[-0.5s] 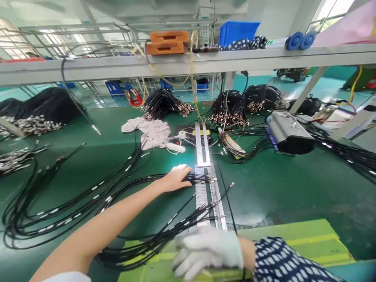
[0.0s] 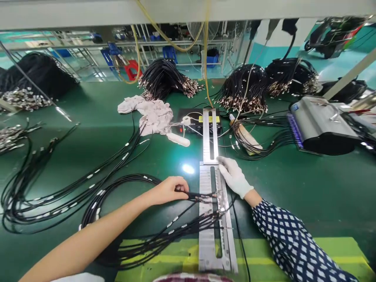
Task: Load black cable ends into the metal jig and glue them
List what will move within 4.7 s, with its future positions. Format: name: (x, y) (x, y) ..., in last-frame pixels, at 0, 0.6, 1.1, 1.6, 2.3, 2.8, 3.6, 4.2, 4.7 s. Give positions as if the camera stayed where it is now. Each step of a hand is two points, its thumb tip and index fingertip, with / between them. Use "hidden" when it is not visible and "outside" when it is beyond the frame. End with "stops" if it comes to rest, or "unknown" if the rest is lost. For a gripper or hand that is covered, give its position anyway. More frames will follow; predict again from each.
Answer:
bundle of black cables with white labels: (97, 202) (99, 199) (100, 196) (102, 195) (102, 195) stops
left hand: (190, 194)/(188, 193) (187, 194)/(184, 193) (189, 178)/(187, 181) (201, 178)/(203, 179) (198, 175)/(202, 176) (198, 175)/(203, 176) (198, 178)/(204, 178) (198, 177)/(204, 177) (193, 178)/(203, 177)
right hand: (220, 166)/(216, 160) (230, 204)/(227, 205) (230, 164)/(226, 164) stops

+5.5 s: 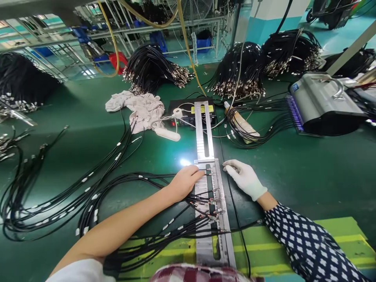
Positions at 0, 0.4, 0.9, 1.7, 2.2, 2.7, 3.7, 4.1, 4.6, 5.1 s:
left hand: (198, 175)/(202, 175) (197, 173)/(202, 173) (192, 182)/(199, 175) (193, 181)/(199, 183) (183, 178)/(194, 175) (186, 177)/(197, 176) (182, 206)/(183, 209) (189, 184)/(193, 183) (188, 180)/(196, 180) (183, 186)/(195, 180)
right hand: (227, 166)/(223, 166) (226, 166)/(222, 167) (226, 167)/(223, 167) (227, 170)/(223, 170) (227, 170)/(223, 170) (227, 170)/(223, 170) (226, 176)/(222, 177) stops

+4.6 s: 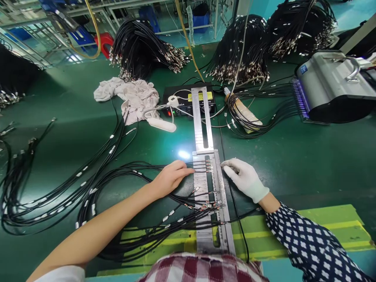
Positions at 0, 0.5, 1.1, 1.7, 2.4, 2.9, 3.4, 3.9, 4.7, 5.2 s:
bundle of black cables with white labels: (93, 192) (93, 193) (86, 201) (85, 204) (88, 197) (91, 194) (90, 196) (88, 202) (94, 194) (92, 197)
left hand: (187, 173)/(195, 172) (182, 178)/(195, 172) (195, 176)/(205, 171) (182, 198)/(180, 201) (192, 181)/(193, 182) (193, 175)/(197, 177) (185, 182)/(196, 177) (179, 199)/(180, 201) (198, 179)/(203, 179) (190, 187)/(200, 180)
right hand: (225, 167)/(221, 167) (225, 166)/(221, 167) (225, 166)/(222, 166) (222, 177)/(217, 171) (225, 170)/(220, 167) (224, 170)/(219, 168) (223, 173)/(218, 170) (215, 213)/(205, 217) (228, 165)/(223, 168) (227, 166)/(222, 168)

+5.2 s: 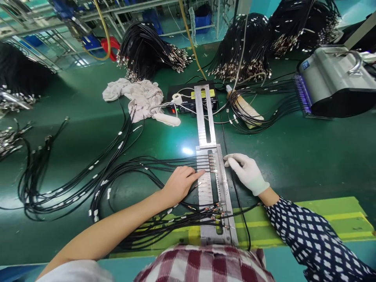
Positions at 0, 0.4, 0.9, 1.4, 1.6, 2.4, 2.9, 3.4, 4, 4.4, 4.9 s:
bundle of black cables with white labels: (104, 185) (101, 189) (103, 187) (101, 187) (102, 186) (105, 184) (106, 183) (103, 186) (99, 191) (104, 187) (106, 185)
left hand: (193, 179)/(202, 173) (188, 205)/(193, 198) (187, 213)/(189, 214) (197, 183)/(202, 182) (195, 181)/(199, 181) (191, 178)/(200, 176) (192, 177)/(201, 176) (187, 181)/(199, 176) (193, 186)/(200, 184) (201, 181)/(207, 179) (204, 181)/(209, 180)
right hand: (229, 159)/(224, 162) (229, 162)/(224, 164) (229, 162)/(225, 168) (228, 162)/(224, 167) (228, 162)/(224, 167) (228, 162)/(225, 169) (228, 162)/(225, 169) (228, 162)/(225, 168) (229, 167)/(225, 169) stops

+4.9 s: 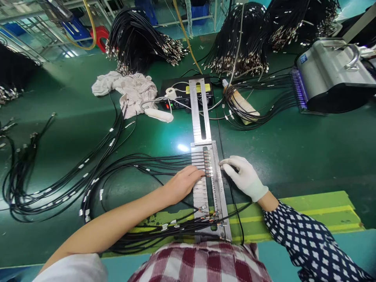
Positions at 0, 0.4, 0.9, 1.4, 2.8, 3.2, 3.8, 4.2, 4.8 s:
bundle of black cables with white labels: (95, 183) (93, 186) (88, 191) (93, 186) (93, 186) (88, 191) (81, 199) (79, 181) (74, 184)
left hand: (199, 178)/(205, 177) (194, 182)/(203, 177) (190, 190)/(195, 188) (194, 181)/(202, 181) (192, 190)/(202, 181) (192, 178)/(201, 169) (152, 223)/(147, 215) (156, 195)/(150, 190) (124, 195)/(128, 195)
right hand: (225, 164)/(220, 166) (225, 164)/(220, 166) (225, 164)/(220, 166) (224, 164)/(220, 166) (214, 171)/(213, 160) (213, 157)/(211, 153) (226, 223)/(221, 213) (204, 218)/(203, 203) (200, 190)/(199, 180)

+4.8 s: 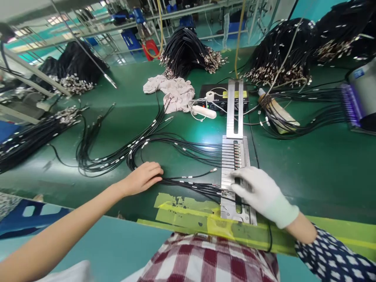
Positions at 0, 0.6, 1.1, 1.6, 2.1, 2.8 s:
bundle of black cables with white labels: (134, 157) (136, 159) (136, 156) (138, 154) (144, 152) (147, 152)
left hand: (160, 177)/(161, 178) (142, 161)/(141, 164) (200, 181)/(201, 178) (196, 170)/(196, 168) (220, 176)/(224, 177) (218, 171)/(227, 172)
right hand: (230, 186)/(229, 178) (256, 166)/(252, 165) stops

